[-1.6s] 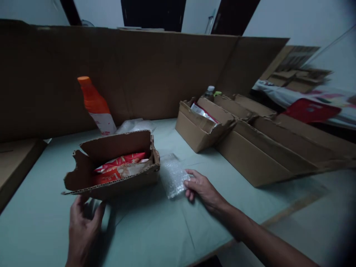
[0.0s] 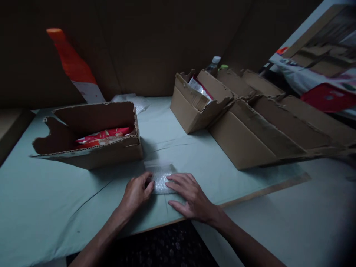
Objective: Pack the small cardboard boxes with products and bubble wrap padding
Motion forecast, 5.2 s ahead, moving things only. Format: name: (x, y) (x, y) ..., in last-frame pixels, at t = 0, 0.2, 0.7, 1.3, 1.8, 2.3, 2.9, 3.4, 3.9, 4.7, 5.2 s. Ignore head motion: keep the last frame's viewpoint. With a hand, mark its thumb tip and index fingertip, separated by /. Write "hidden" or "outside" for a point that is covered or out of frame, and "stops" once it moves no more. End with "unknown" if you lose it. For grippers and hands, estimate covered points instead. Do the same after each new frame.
small cardboard box with red snack packets: (90, 139) (90, 139) (90, 139) (90, 139) (90, 139) (90, 139) (90, 139) (100, 142) (103, 136) (130, 163) (119, 166)
bubble wrap piece: (160, 179) (160, 178) (158, 175) (159, 169) (160, 180) (158, 187) (151, 109) (95, 148) (130, 173) stops
left hand: (151, 182)/(153, 180) (149, 183)/(154, 174) (153, 171)/(161, 164) (153, 185)/(156, 175) (151, 180)/(150, 173) (154, 189)/(146, 170) (78, 160)/(80, 148) (82, 170)/(87, 163) (70, 174)/(41, 160) (103, 189)/(100, 183) unknown
right hand: (171, 201)/(164, 188) (168, 191)/(161, 183) (169, 192)/(163, 191) (170, 186)/(165, 182) (168, 192)/(164, 182) (167, 193)/(163, 174) (153, 114)/(151, 113) (108, 142)/(109, 145) (144, 123)/(142, 117) (168, 181)/(167, 164) (163, 188)/(168, 138)

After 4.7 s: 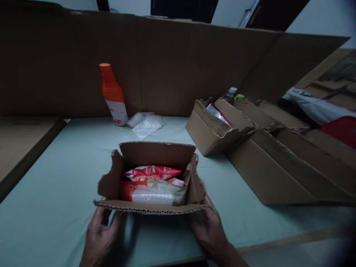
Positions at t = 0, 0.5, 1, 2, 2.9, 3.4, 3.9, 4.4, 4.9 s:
small cardboard box with red snack packets: (153, 184) (142, 187) (275, 195) (269, 181) stops
bubble wrap piece: (153, 196) (153, 196) (153, 196) (264, 180) (199, 196) (183, 192) (181, 193) (201, 223) (163, 196)
bubble wrap piece: hidden hidden hidden hidden hidden hidden hidden (216, 189) (180, 204)
right hand: (190, 210)/(189, 191) (183, 217)/(189, 163) unknown

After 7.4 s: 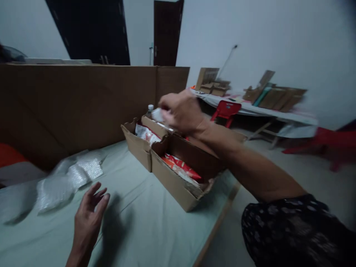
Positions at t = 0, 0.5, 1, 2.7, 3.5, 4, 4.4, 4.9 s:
bubble wrap piece: (55, 193) (55, 193) (55, 193) (55, 193) (37, 186) (41, 185) (37, 186) (37, 186)
bubble wrap piece: (159, 116) (108, 140) (58, 164) stops
bubble wrap piece: hidden hidden hidden (119, 181) (62, 185) stops
right hand: (161, 117)/(157, 117) (178, 123)/(173, 123) (200, 130)/(198, 130) unknown

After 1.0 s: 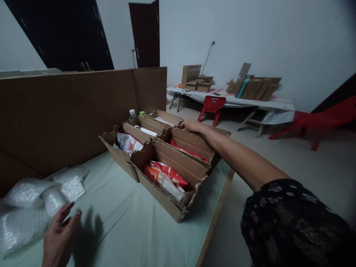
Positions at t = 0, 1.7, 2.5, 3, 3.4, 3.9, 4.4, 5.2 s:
bubble wrap piece: (22, 228) (22, 228) outside (4, 222) outside stops
bubble wrap piece: hidden (101, 198) (28, 218) stops
left hand: (83, 207)/(76, 201) (97, 209)/(97, 200) (12, 228)/outside (22, 228)/(18, 214) outside unknown

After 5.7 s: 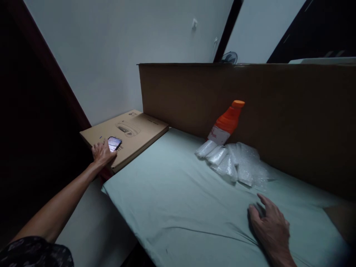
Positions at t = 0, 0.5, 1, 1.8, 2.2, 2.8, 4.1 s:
small cardboard box with red snack packets: hidden hidden hidden hidden outside outside (233, 216)
bubble wrap sheet: (252, 167) (252, 167) (252, 167) (252, 167) (252, 167) (252, 167) (289, 174)
right hand: (251, 204)/(254, 193) (252, 204)/(255, 194) (250, 218)/(247, 202) unknown

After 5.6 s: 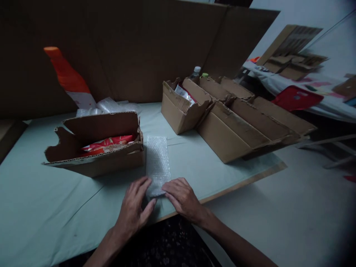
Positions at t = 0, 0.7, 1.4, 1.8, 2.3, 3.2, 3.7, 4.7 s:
small cardboard box with red snack packets: (97, 146) (97, 146) (97, 146) (97, 146) (97, 146) (102, 146) (112, 145) (98, 170)
bubble wrap sheet: (157, 168) (158, 179) (157, 182) (153, 190) (163, 172) (106, 157) (117, 152) (117, 152)
left hand: (151, 196)/(152, 180) (147, 203)/(154, 189) (147, 189)/(148, 179) (145, 191)/(136, 175) (124, 185)/(117, 165) (88, 173)/(94, 163) (84, 170)/(75, 159) (74, 208)/(53, 180)
right hand: (165, 192)/(159, 190) (165, 199)/(160, 193) (167, 198)/(162, 187) (160, 191)/(157, 189) (163, 175)/(161, 175) (112, 150)/(114, 154) (140, 157)/(139, 143) (128, 171)/(127, 158)

